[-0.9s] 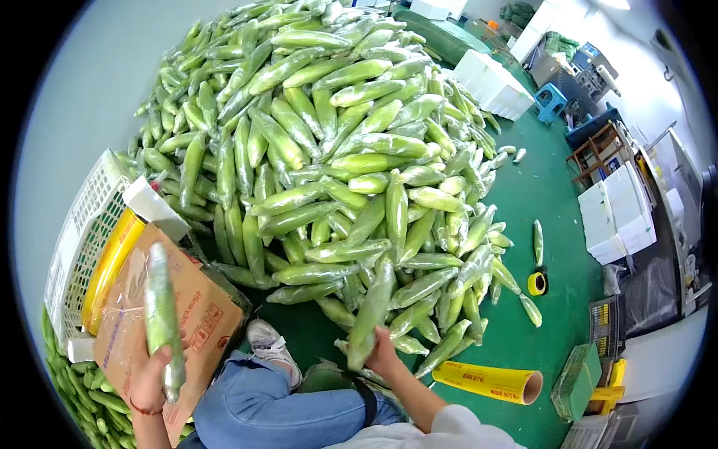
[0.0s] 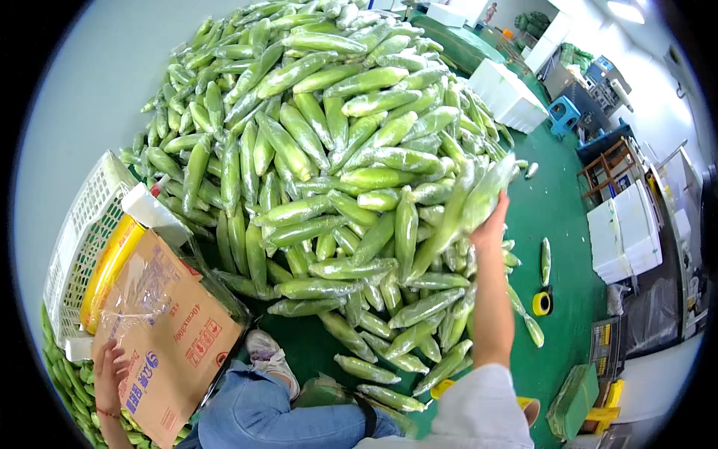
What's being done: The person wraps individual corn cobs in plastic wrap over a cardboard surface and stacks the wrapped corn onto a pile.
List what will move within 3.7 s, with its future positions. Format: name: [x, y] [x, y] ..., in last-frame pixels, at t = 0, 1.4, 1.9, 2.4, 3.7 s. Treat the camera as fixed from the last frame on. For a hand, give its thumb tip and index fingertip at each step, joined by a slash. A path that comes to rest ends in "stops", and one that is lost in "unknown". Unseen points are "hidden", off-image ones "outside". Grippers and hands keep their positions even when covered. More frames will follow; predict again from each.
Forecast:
wrapped corn cob: [454, 208] [453, 177] [453, 177] [453, 177] hidden
wrapped corn cob: [366, 369] [372, 343] [432, 288] [435, 271] hidden
wrapped corn cob: [390, 397] [390, 397] [390, 397] [380, 388] hidden
clear plastic wrap sheet: [139, 294] [139, 294] [139, 294] [139, 294] [116, 320]
left hand: [107, 350]/[115, 343] [139, 425]/[135, 416] [146, 436]/[141, 428] [146, 434]/[142, 426] [110, 365]/[107, 364]
right hand: [501, 191]/[476, 183] [370, 361]/[387, 339] [418, 307]/[426, 299] [391, 399]/[395, 378] [157, 299]/[157, 297]

